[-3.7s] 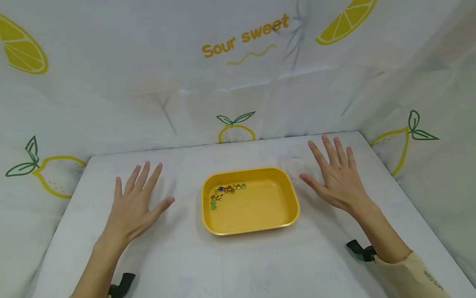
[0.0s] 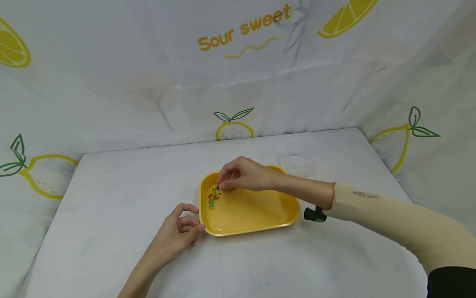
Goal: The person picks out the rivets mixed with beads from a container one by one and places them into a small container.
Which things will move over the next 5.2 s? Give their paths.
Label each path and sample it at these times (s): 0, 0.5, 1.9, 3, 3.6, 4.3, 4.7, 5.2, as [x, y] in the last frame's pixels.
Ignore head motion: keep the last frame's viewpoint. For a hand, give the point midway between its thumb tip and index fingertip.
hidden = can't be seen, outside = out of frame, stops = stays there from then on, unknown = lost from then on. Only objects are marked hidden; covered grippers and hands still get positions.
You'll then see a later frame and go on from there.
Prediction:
small metal rivet: hidden hidden hidden [220, 197] [218, 193] [221, 182] [236, 169] [259, 157]
right hand: [225, 188] [223, 190] [226, 196] [226, 200] [227, 195] [229, 185] [245, 172] [269, 160]

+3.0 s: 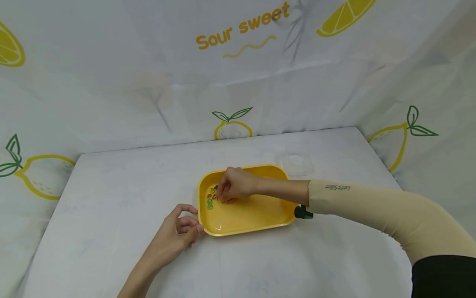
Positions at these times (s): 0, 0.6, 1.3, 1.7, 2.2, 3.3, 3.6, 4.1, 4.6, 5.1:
small metal rivet: [219, 197] [217, 193] [220, 182] [235, 169] [258, 157] [292, 150] [297, 149] [297, 151] stops
right hand: [225, 200] [226, 195] [228, 185] [244, 172] [268, 159] [301, 148] [306, 148] [306, 151] stops

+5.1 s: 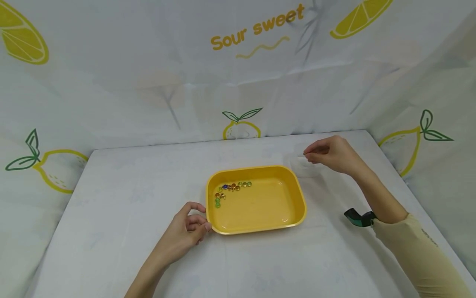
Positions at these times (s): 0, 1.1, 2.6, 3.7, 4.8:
right hand: [314, 156] [307, 154] [243, 180] [228, 189] [227, 196]

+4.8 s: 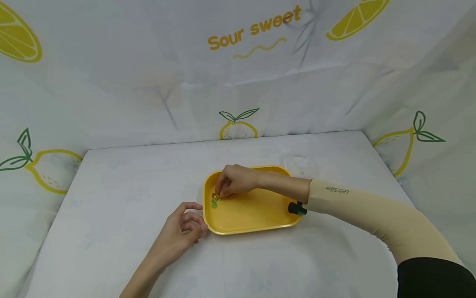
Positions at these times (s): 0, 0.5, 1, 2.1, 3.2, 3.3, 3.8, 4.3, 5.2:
small metal rivet: hidden hidden [220, 197] [221, 192] [228, 181] [230, 181] [236, 175] [250, 167] [275, 156]
right hand: [224, 196] [225, 198] [227, 199] [229, 195] [236, 184] [237, 183] [245, 178] [260, 171] [285, 160]

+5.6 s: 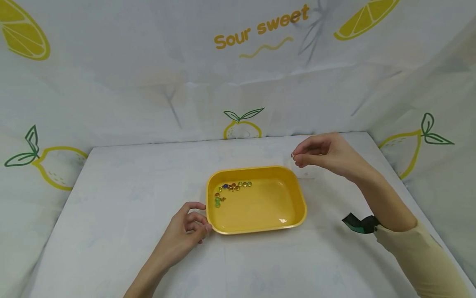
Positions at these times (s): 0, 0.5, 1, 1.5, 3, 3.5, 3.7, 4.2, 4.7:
small metal rivet: [292, 155] [305, 153] [312, 152] [312, 153] [309, 153] [309, 154] [305, 165] stops
right hand: [301, 159] [314, 156] [321, 154] [321, 154] [318, 153] [317, 154] [317, 154] [316, 154] [308, 152]

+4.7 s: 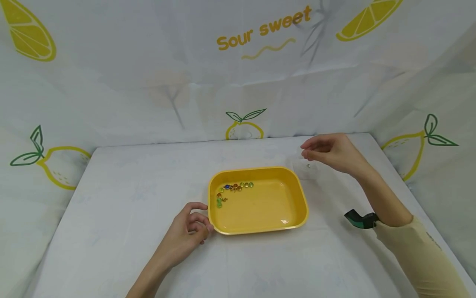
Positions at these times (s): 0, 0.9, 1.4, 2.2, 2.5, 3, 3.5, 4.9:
right hand: [310, 152] [269, 171] [253, 178] [235, 185] [231, 190] [229, 195] [230, 198] [231, 204]

